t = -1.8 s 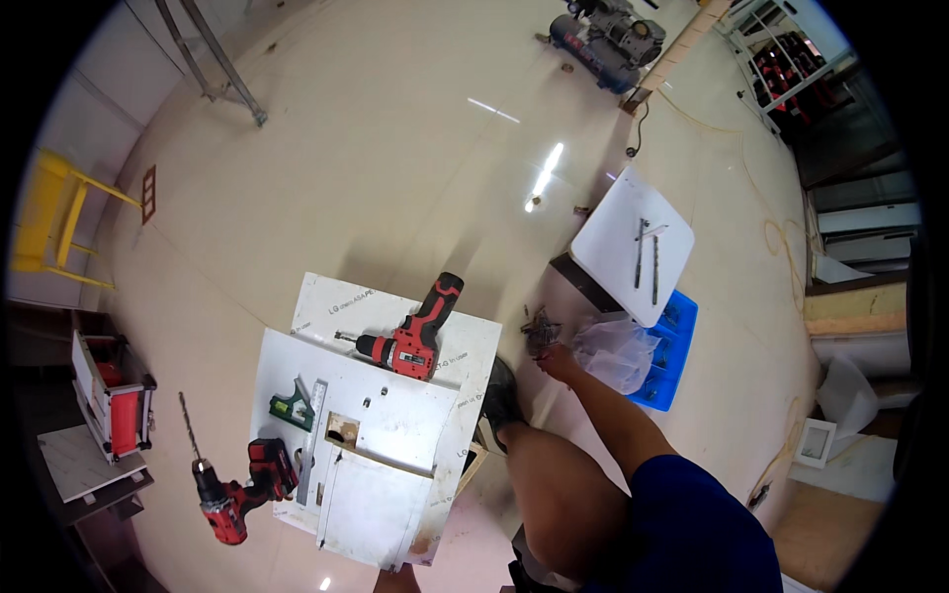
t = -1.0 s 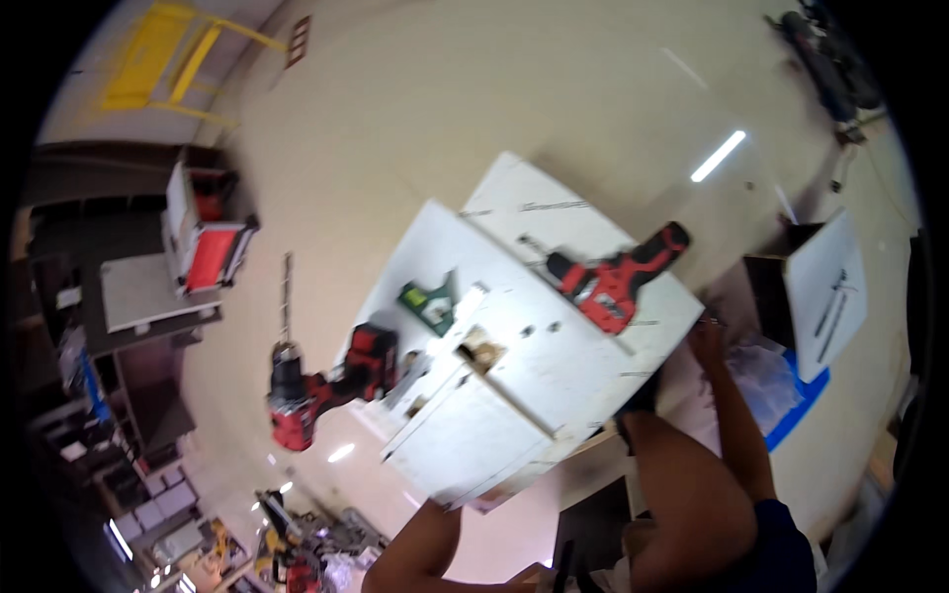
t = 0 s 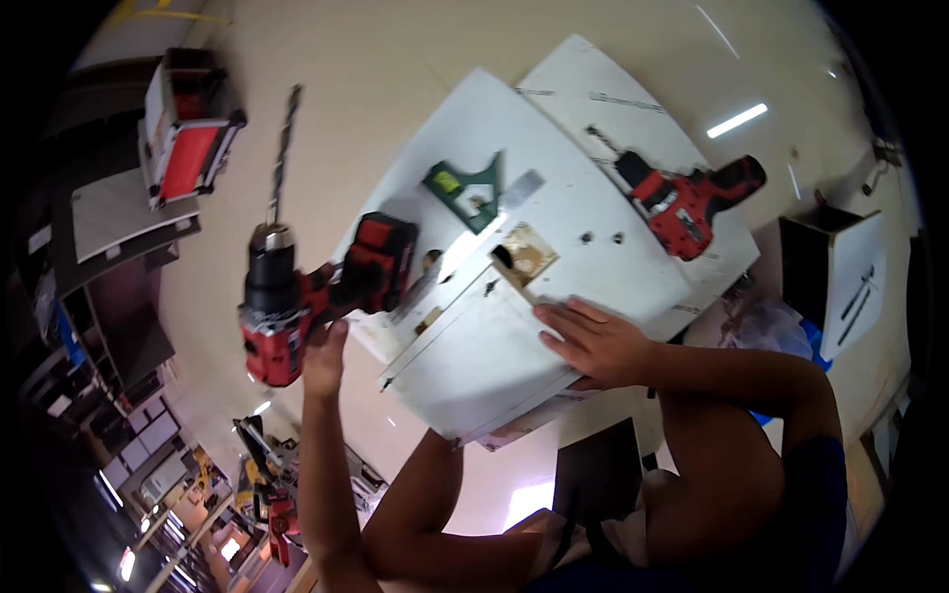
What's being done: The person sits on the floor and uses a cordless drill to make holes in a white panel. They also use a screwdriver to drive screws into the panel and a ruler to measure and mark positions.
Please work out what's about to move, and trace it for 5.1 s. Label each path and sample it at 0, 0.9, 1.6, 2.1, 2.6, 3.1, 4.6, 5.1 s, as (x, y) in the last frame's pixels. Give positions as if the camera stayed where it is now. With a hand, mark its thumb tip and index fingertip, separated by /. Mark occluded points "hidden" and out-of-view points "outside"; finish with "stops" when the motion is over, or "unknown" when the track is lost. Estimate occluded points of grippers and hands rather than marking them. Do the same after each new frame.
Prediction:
red and black cordless drill with long twist bit: (297, 304) (390, 498) (482, 480) (448, 466) (437, 464) (515, 487) (532, 502) (534, 493)
left hand: (342, 317)/(318, 274) (399, 511)/(401, 490) (480, 504)/(466, 485) (450, 482)/(456, 480) (449, 483)/(454, 467) (516, 523)/(501, 497) (517, 501)/(514, 482) (536, 506)/(511, 478)
right hand: (579, 384)/(539, 338) (590, 340)/(563, 306) (630, 311)/(617, 308) (627, 310)/(615, 309) (624, 311)/(612, 309) (631, 313)/(617, 308) (648, 306)/(631, 307) (639, 311)/(625, 309)

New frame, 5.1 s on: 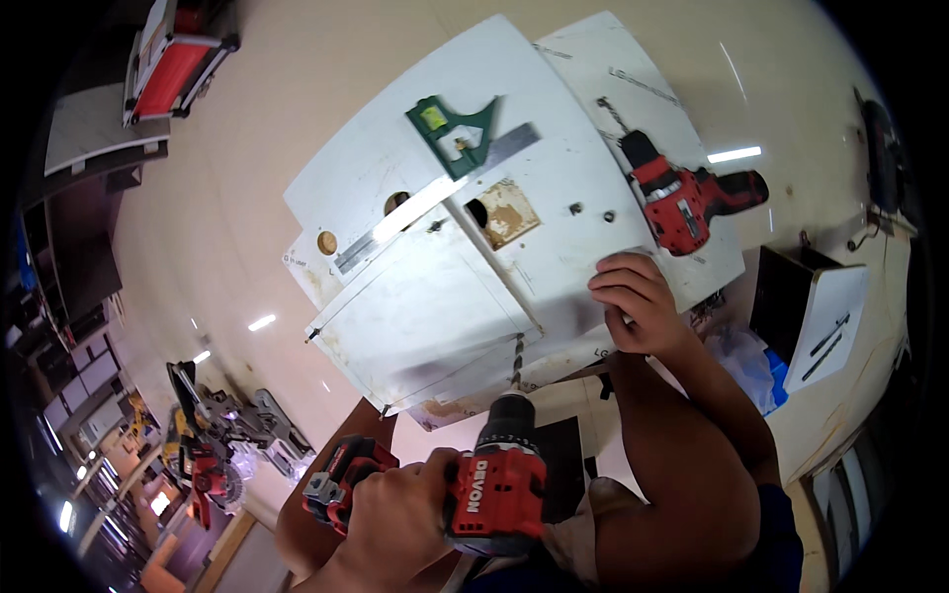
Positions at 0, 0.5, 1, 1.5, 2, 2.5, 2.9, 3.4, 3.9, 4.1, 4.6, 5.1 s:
red and black cordless drill with long twist bit: (482, 486) (461, 479) (379, 498) (680, 408) (615, 448) (622, 439) (629, 437) (710, 357) (709, 367) (709, 367) (715, 361) (707, 370)
left hand: (479, 500)/(454, 465) (477, 513)/(452, 480) (424, 513)/(417, 481) (469, 403)/(420, 318) (498, 367)/(453, 276) unknown
right hand: (615, 302)/(602, 295) (607, 307)/(596, 300) (641, 457)/(614, 405) (652, 450)/(639, 424) (614, 483)/(623, 429) (608, 474)/(618, 421) (619, 473)/(618, 422) (701, 416)/(684, 379) (703, 422)/(688, 388) (700, 423)/(686, 392) (706, 418)/(691, 385) (697, 419)/(683, 388)

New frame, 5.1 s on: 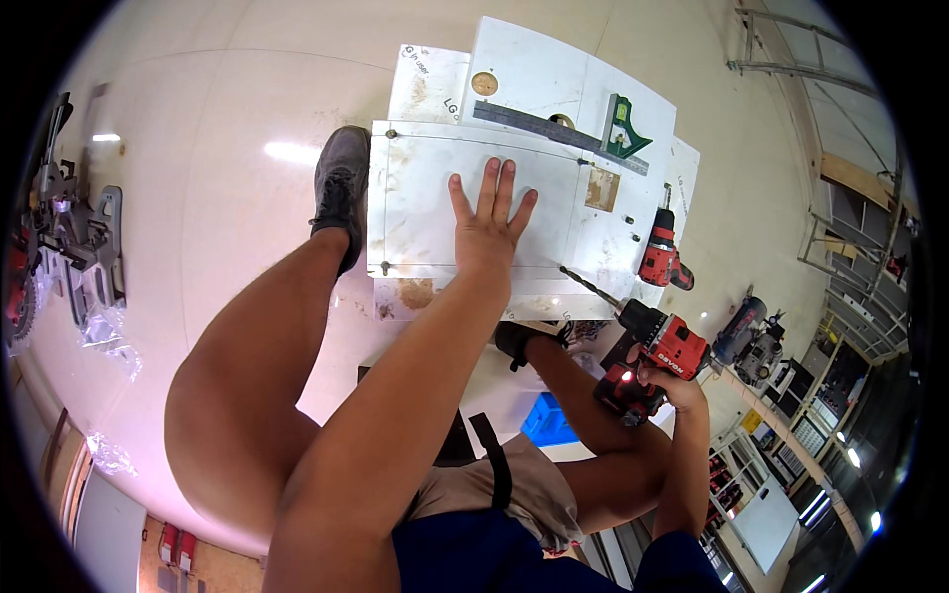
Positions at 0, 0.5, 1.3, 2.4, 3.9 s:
red and black cordless drill with long twist bit: (661, 347) (660, 351) (658, 352) (657, 352) (642, 339)
right hand: (644, 377)/(638, 356) (642, 381)/(634, 357) (642, 383)/(634, 358) (640, 385)/(633, 356) (625, 374)/(622, 328)

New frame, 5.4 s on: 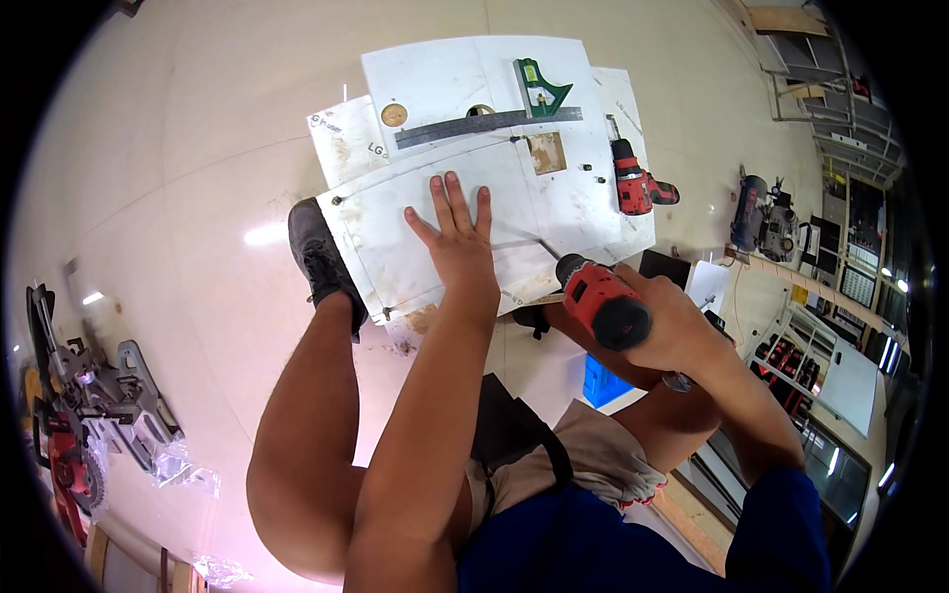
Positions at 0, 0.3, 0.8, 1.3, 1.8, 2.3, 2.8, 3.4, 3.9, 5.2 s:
red and black cordless drill with long twist bit: (603, 302) (603, 306) (609, 304) (619, 295) (623, 296) (633, 288) (640, 277) (639, 273) (638, 276) (642, 269)
right hand: (617, 334)/(614, 290) (618, 336)/(615, 296) (620, 333)/(618, 290) (623, 327)/(624, 291) (625, 323)/(625, 290) (638, 315)/(628, 285) (646, 308)/(626, 278) (646, 308)/(630, 270) stops

